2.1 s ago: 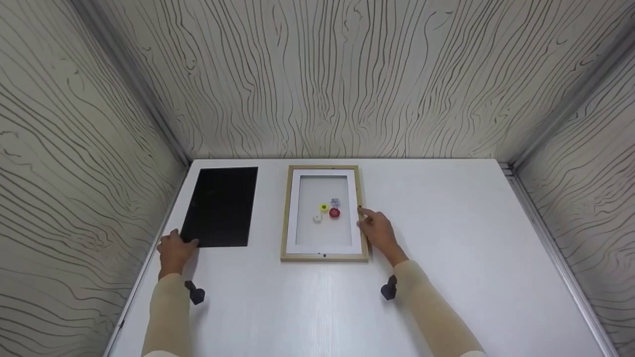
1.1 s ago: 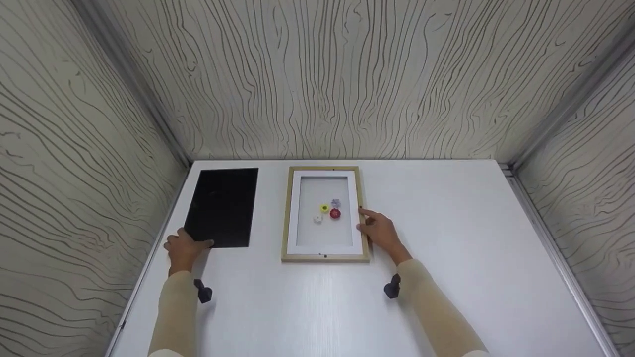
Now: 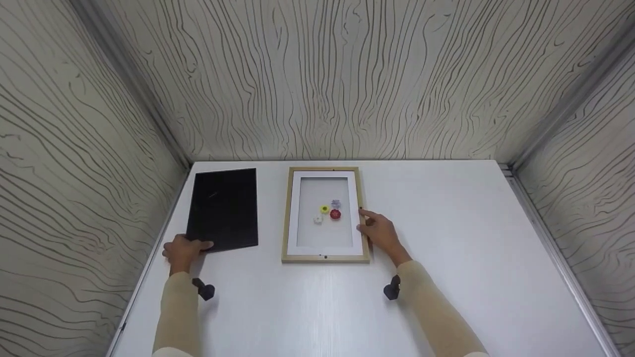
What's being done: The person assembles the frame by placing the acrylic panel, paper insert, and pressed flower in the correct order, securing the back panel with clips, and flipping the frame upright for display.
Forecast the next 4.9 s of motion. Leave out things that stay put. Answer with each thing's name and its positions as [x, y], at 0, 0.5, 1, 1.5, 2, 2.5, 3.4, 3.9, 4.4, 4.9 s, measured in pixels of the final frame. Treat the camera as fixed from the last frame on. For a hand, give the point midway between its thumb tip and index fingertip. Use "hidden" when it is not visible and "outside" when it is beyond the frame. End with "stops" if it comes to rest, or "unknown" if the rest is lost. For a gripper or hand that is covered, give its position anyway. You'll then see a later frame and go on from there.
black back panel: [223, 208] [224, 206] [224, 201] [222, 200] [220, 196] [220, 189] [233, 182] [246, 181] [265, 183] [282, 182]
left hand: [206, 250] [207, 241] [208, 231] [208, 227] [204, 225] [204, 221] [216, 215] [227, 217] [246, 217] [262, 216]

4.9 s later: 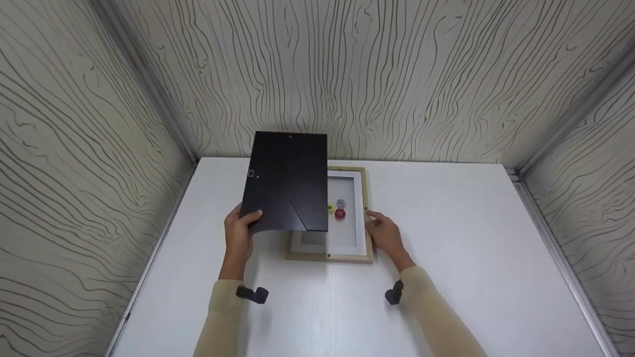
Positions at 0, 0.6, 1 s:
black back panel: [288, 179] [307, 183] [314, 186]
left hand: [267, 213] [285, 216] [295, 218]

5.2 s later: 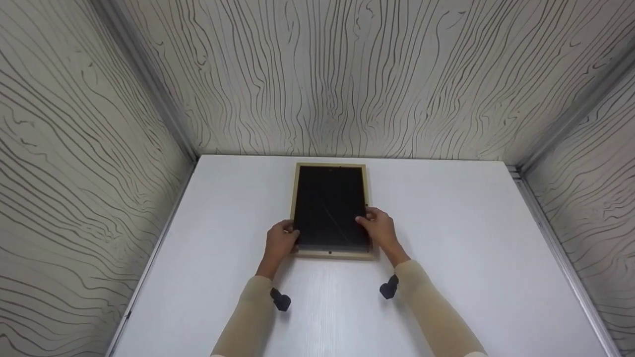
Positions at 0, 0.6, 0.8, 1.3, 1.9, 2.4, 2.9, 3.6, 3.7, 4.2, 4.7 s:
left hand: [305, 235] [305, 234] [304, 235] [305, 235] [308, 237] [308, 236] [306, 236] [303, 235] [304, 235] [326, 248] [338, 253]
right hand: [369, 222] [368, 224] [368, 225] [365, 227] [364, 229] [364, 230] [377, 225] [378, 233] [378, 235] stops

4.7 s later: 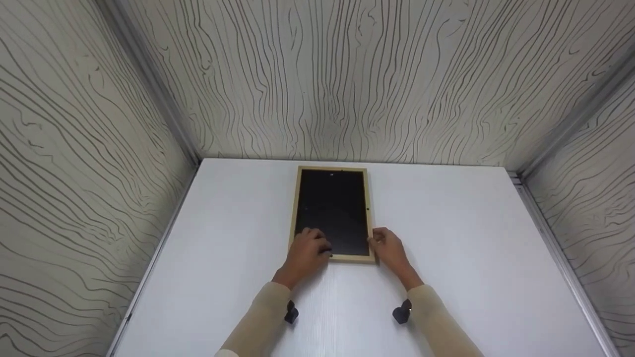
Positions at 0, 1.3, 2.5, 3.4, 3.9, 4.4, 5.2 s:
left hand: [338, 257] [336, 256] [335, 253] [337, 248] [335, 251] [332, 249] [305, 239]

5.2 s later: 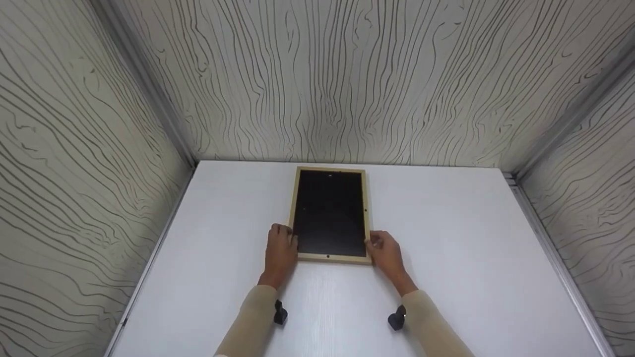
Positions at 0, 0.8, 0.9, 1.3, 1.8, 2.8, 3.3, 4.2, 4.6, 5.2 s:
black back panel: [329, 211] [329, 211] [329, 211] [329, 211] [329, 211] [329, 211] [329, 211] [331, 213] [336, 217] [347, 228]
wooden picture frame: [329, 212] [329, 212] [329, 212] [329, 212] [329, 212] [329, 212] [329, 212] [331, 214] [336, 218] [347, 229]
left hand: [303, 241] [302, 241] [302, 241] [302, 242] [303, 243] [303, 244] [303, 244] [300, 238] [306, 244] [316, 256]
right hand: [375, 246] [376, 246] [376, 246] [375, 246] [375, 246] [375, 246] [376, 246] [376, 245] [383, 249] [396, 261]

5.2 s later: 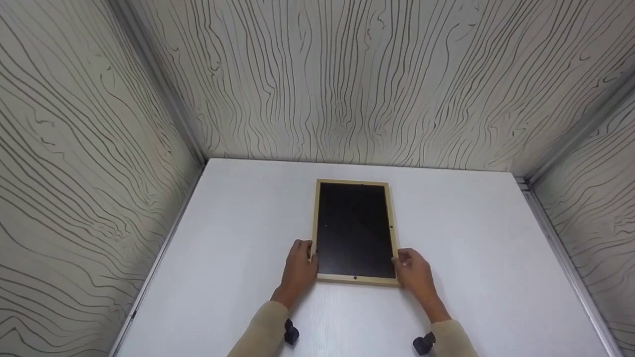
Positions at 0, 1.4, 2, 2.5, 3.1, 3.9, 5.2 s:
left hand: [323, 256] [335, 226] stops
right hand: [403, 264] [410, 276] stops

